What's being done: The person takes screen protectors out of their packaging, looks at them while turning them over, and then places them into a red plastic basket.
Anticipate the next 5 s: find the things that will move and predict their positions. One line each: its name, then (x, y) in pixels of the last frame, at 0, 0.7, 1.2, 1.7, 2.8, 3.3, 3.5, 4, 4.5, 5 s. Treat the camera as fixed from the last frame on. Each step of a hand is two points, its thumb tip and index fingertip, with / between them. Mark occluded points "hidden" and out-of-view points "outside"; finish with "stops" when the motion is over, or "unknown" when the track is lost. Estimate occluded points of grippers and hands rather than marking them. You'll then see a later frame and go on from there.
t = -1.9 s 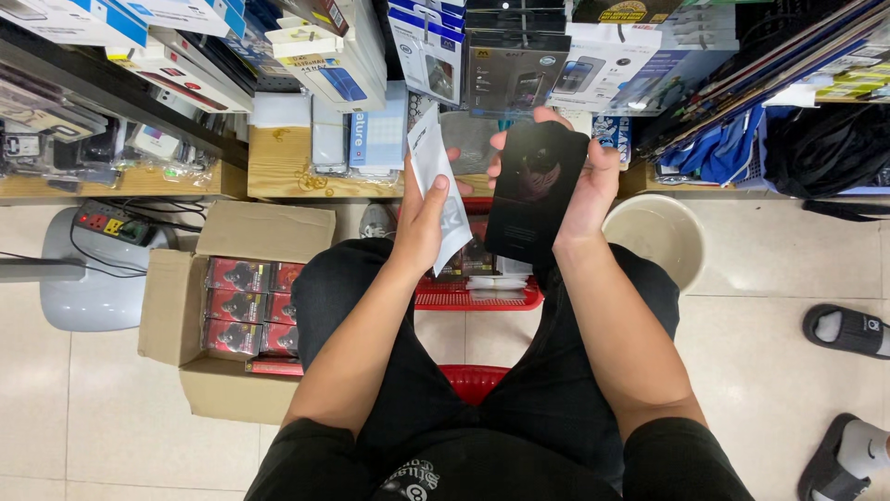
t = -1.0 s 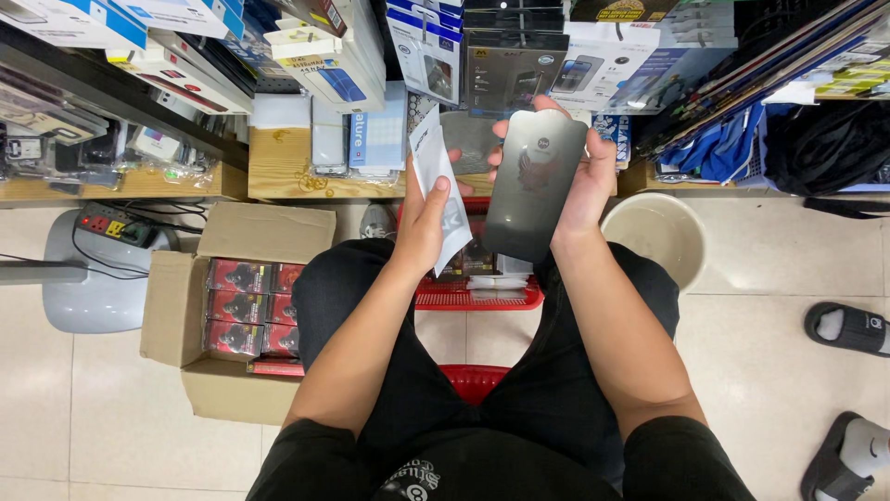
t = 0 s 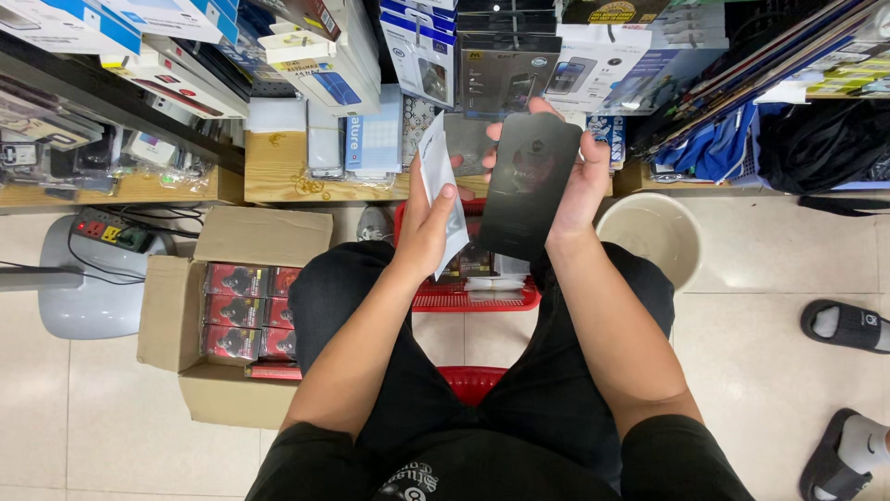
black glass screen protector: (528, 185) (527, 188) (510, 180) (504, 202) (588, 171) (579, 181) (573, 185) (546, 178) (490, 166) hidden
white paper protector sleeve: (444, 192) (445, 193) (455, 194) (472, 264) (465, 246) (474, 270) (479, 276) (494, 268) (465, 248) (448, 235)
left hand: (451, 184)/(428, 144) (451, 187)/(430, 145) (469, 200)/(449, 148) (461, 199)/(526, 218) (478, 210)/(480, 214) (497, 242)/(499, 243) (507, 247)/(503, 254) (506, 230)/(499, 239) (470, 198)/(468, 201) (461, 185)/(459, 187)
right hand: (588, 140)/(535, 103) (586, 144)/(530, 105) (554, 126)/(530, 95) (583, 129)/(518, 103) (694, 98)/(613, 90) (666, 94)/(573, 111) (652, 94)/(562, 116) (621, 100)/(540, 111) (547, 124)/(499, 126) (504, 152)/(475, 167)

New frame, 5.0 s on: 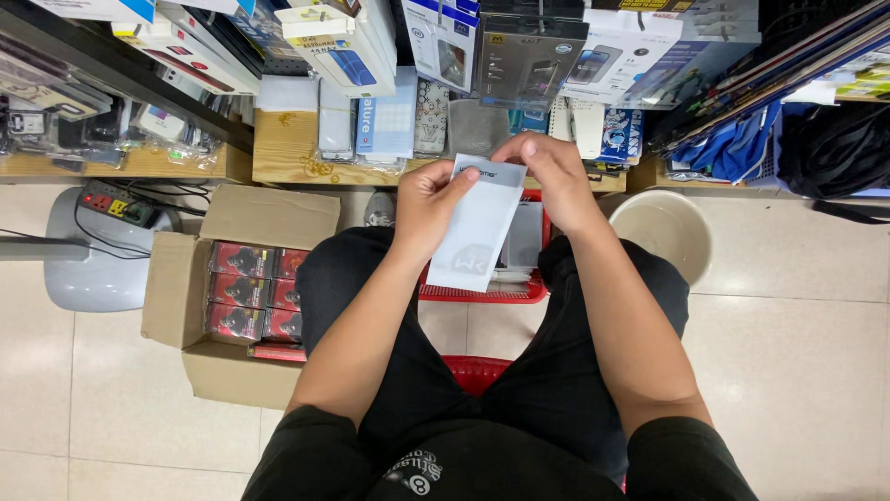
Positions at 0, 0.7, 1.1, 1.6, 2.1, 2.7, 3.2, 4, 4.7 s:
white paper protector sleeve: (476, 223) (471, 214) (461, 193) (460, 213) (451, 233) (446, 223) stops
white paper protector sleeve: (524, 234) (524, 234) (524, 234) (524, 234) (524, 234) (524, 234) (522, 225) (499, 186) (424, 162)
left hand: (479, 173)/(476, 175) (492, 188)/(483, 176) (475, 166)/(464, 154) (416, 146)/(404, 127) (426, 149)/(419, 131) (433, 149)/(428, 134) (455, 160)/(454, 148) (460, 158)/(456, 145) (398, 133)/(462, 117)
right hand: (527, 141)/(495, 155) (495, 180)/(490, 156) (478, 184)/(477, 168) (485, 207)/(482, 207) (469, 245)/(472, 240) (502, 232)/(526, 221) (515, 240)/(521, 232) (504, 211)/(506, 198) (452, 238)/(445, 206)

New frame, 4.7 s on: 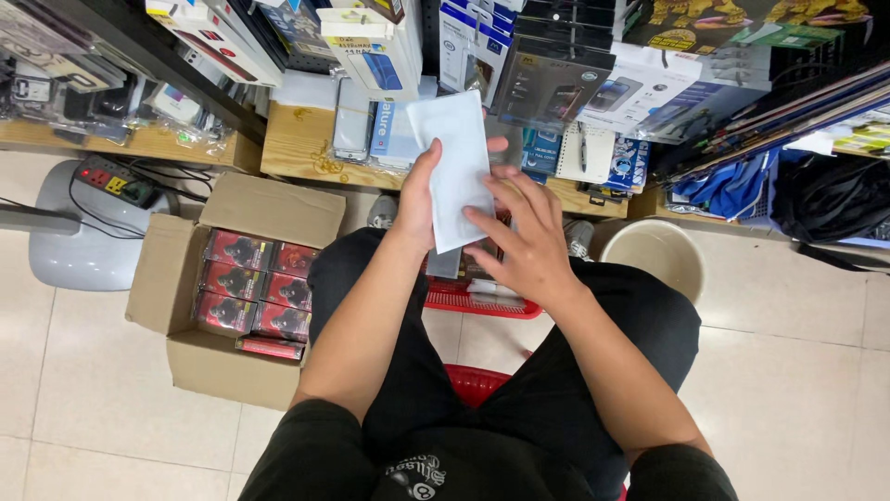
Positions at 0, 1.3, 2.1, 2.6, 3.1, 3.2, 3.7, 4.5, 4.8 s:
black glass screen protector: hidden (585, 194) (649, 181) (682, 175) (544, 229) (535, 235) (518, 213) (502, 203) (460, 170)
white paper protector sleeve: (453, 170) (541, 256) (543, 276) (536, 279) (500, 260) (496, 265) (484, 228) (466, 208) (430, 193)
left hand: (430, 138)/(492, 130) (534, 219)/(576, 247) (536, 267)/(575, 277) (529, 275)/(568, 272) (514, 203)/(564, 221) (517, 204)/(564, 231) (492, 178)/(549, 197) (470, 176)/(518, 177) (420, 142)/(492, 142)
right hand: (468, 246)/(466, 214) (630, 173)/(584, 139) (766, 135)/(702, 121) (808, 144)/(759, 116) (630, 143)/(560, 157) (610, 146)/(546, 164) (603, 165)/(576, 155) (513, 238)/(511, 167) (472, 282)/(456, 225)

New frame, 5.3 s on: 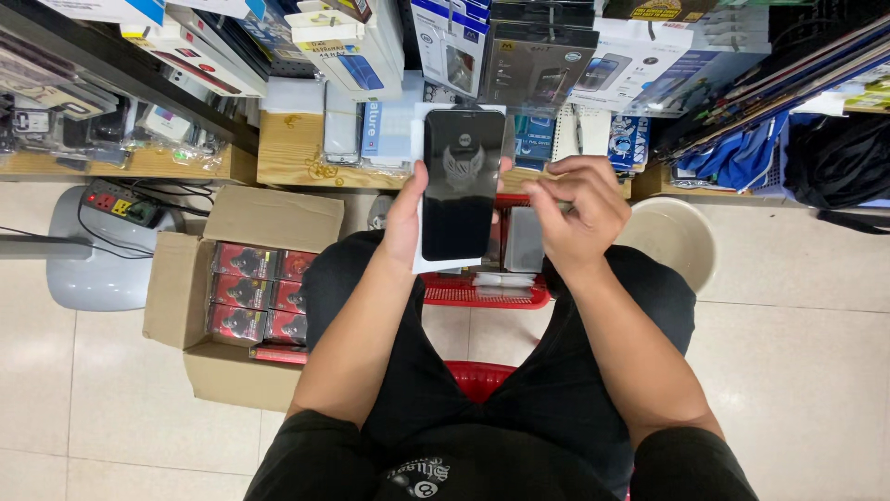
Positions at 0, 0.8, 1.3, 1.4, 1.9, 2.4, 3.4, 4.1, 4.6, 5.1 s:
black glass screen protector: (460, 185) (446, 175) (430, 161) (434, 165) (438, 163) (471, 192) (498, 211) (485, 208) (490, 203) (433, 162)
white paper protector sleeve: (421, 195) (410, 190) (399, 186) (402, 187) (408, 191) (431, 198) (469, 214) (446, 210) (454, 199) (420, 199)
left hand: (424, 156)/(487, 152) (407, 151)/(467, 136) (379, 143)/(461, 127) (390, 145)/(468, 130) (400, 149)/(464, 132) (422, 162)/(494, 157) (463, 192)/(500, 184) (446, 187)/(483, 170) (465, 169)/(483, 169) (407, 146)/(436, 139)
right hand: (516, 180)/(537, 190) (463, 250)/(457, 180) (437, 293)/(412, 243) (444, 284)/(419, 232) (440, 295)/(414, 243) (467, 269)/(439, 218) (487, 235)/(476, 158) (526, 209)/(540, 122) (535, 194)/(529, 115) (484, 244)/(462, 178)

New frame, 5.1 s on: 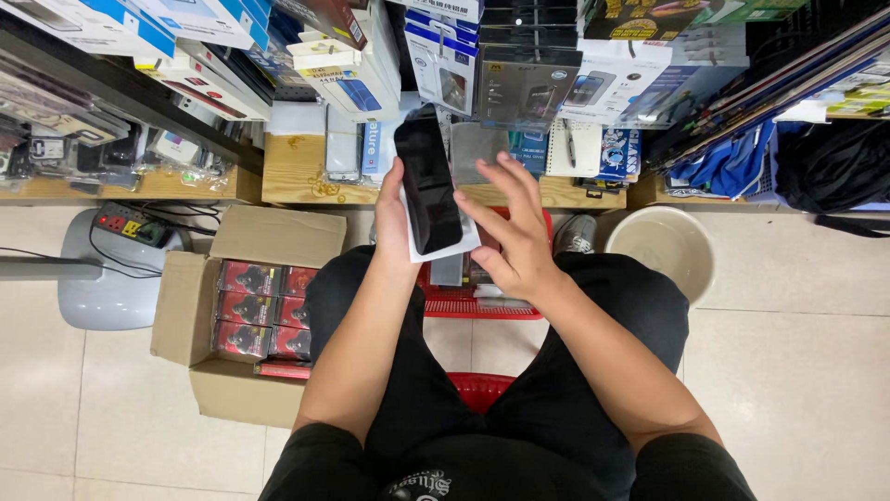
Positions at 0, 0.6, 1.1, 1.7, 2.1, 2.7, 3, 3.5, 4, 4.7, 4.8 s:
black glass screen protector: (428, 180) (414, 176) (414, 173) (410, 172) (424, 177) (463, 168) (462, 194) (473, 192) (505, 210) (515, 226) (515, 221)
white paper protector sleeve: (417, 216) (396, 217) (413, 220) (407, 218) (413, 207) (449, 208) (445, 215) (453, 223) (482, 250) (485, 260) (484, 259)
left hand: (403, 166)/(431, 158) (368, 155)/(421, 130) (363, 156)/(416, 136) (357, 156)/(413, 136) (395, 157)/(405, 142) (461, 193)/(454, 146) (455, 175)/(452, 146) (464, 193)/(452, 155) (500, 289)/(468, 149) (509, 306)/(515, 190) (509, 303)/(514, 188)
right hand: (475, 256)/(453, 194) (472, 258)/(454, 208) (460, 273)/(440, 225) (479, 244)/(459, 203) (458, 282)/(439, 239) (504, 256)/(463, 218) (481, 287)/(447, 244) (519, 280)/(463, 237) (535, 249)/(484, 204) (576, 172)/(525, 146) (567, 167)/(525, 148)

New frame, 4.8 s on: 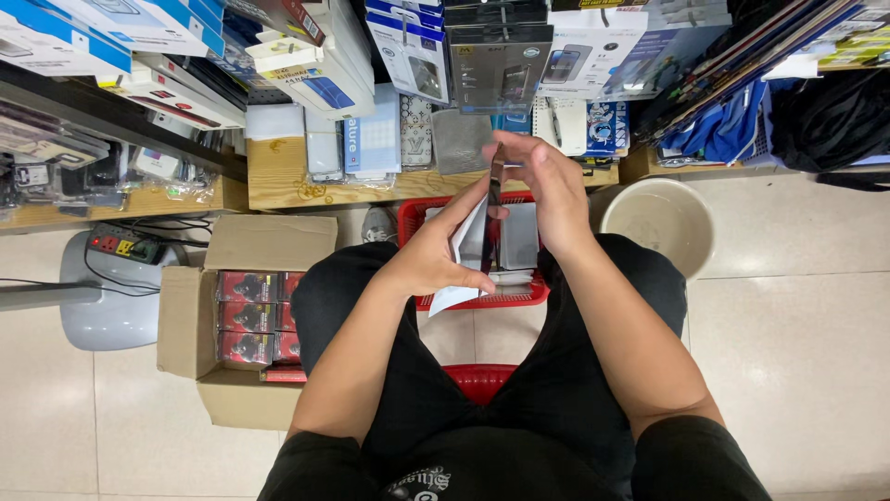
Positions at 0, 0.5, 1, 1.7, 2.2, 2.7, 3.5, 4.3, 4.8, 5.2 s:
black glass screen protector: (492, 212) (509, 205) (549, 202) (533, 201) (526, 206) (530, 209) (529, 208) (526, 202) (523, 196) (518, 189)
white paper protector sleeve: (464, 253) (465, 240) (423, 208) (422, 204) (429, 198) (427, 196) (438, 201) (442, 204) (444, 203) (455, 212)
left hand: (494, 296)/(489, 177) (496, 255)/(489, 167) (439, 190)/(433, 155) (423, 176)/(427, 152) (421, 175)/(426, 151) (423, 173)/(436, 155) (429, 174)/(450, 166) (436, 176)/(457, 169) (439, 179)/(451, 166) (476, 204)/(461, 165)
right hand: (540, 151)/(497, 134) (530, 162)/(502, 129) (620, 149)/(538, 115) (593, 154)/(519, 118) (582, 145)/(508, 118) (592, 154)/(513, 126) (588, 155)/(512, 126) (583, 150)/(509, 118) (578, 141)/(507, 111) (563, 129)/(517, 102)

